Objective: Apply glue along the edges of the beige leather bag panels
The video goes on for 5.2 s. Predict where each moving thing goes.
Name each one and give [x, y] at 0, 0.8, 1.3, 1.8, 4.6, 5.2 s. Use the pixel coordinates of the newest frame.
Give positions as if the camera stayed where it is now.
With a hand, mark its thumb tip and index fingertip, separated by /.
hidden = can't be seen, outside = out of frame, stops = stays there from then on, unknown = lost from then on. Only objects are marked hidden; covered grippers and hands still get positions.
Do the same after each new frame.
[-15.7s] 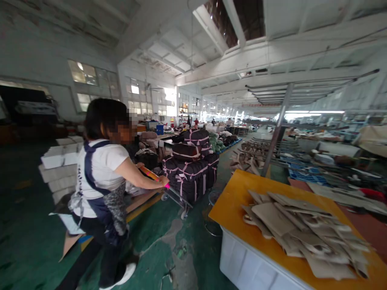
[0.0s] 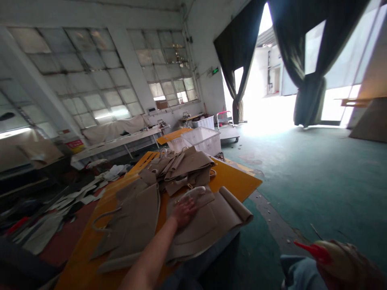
beige leather bag panel with handle: [203, 222] [200, 230] [214, 220] [217, 220] [218, 231] [218, 231]
glue bottle with red nozzle: hidden hidden [306, 230] [275, 198] hidden hidden
left hand: [192, 213]/[199, 209] [199, 199]/[187, 206] [216, 193]/[205, 197] [214, 191]/[204, 197] stops

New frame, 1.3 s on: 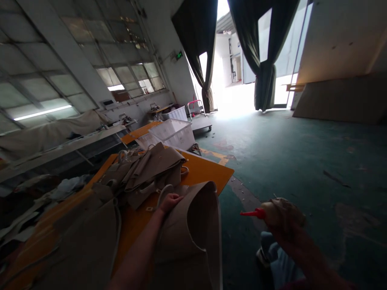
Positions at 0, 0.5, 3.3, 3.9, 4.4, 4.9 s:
beige leather bag panel with handle: [187, 230] [190, 230] [193, 241] [193, 240] [187, 229] [177, 199]
glue bottle with red nozzle: [275, 214] [246, 188] hidden hidden [275, 237] [279, 225]
left hand: [187, 197]/[176, 203] [184, 196]/[174, 204] [186, 197]/[175, 205] [185, 197]/[175, 205] [175, 177]/[165, 188] [149, 156]/[139, 171]
right hand: [281, 208]/[276, 202] [247, 185]/[249, 178] unknown

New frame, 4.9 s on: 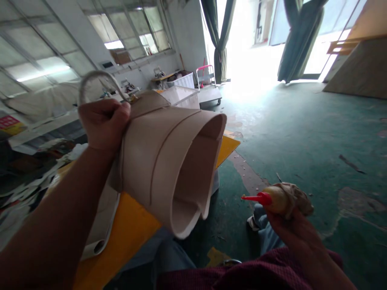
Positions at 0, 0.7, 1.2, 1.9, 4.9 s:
beige leather bag panel with handle: [169, 161] [184, 184] [186, 185] [186, 184] [182, 174]
glue bottle with red nozzle: [280, 200] [258, 182] [246, 168] [252, 188] hidden
left hand: [130, 102]/[121, 122] [161, 169]/[160, 182] [161, 171]/[159, 184] [163, 171]/[160, 184] [161, 184]/[167, 162]
right hand: [285, 198]/[277, 188] [261, 177]/[261, 170] [248, 162]/[250, 161] [249, 190]/[257, 181] unknown

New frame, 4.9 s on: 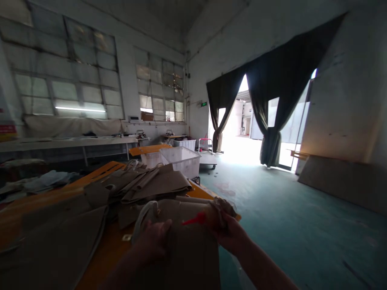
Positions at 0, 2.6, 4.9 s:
beige leather bag panel with handle: [184, 246] outside outside
left hand: [158, 256]/[171, 224] outside outside

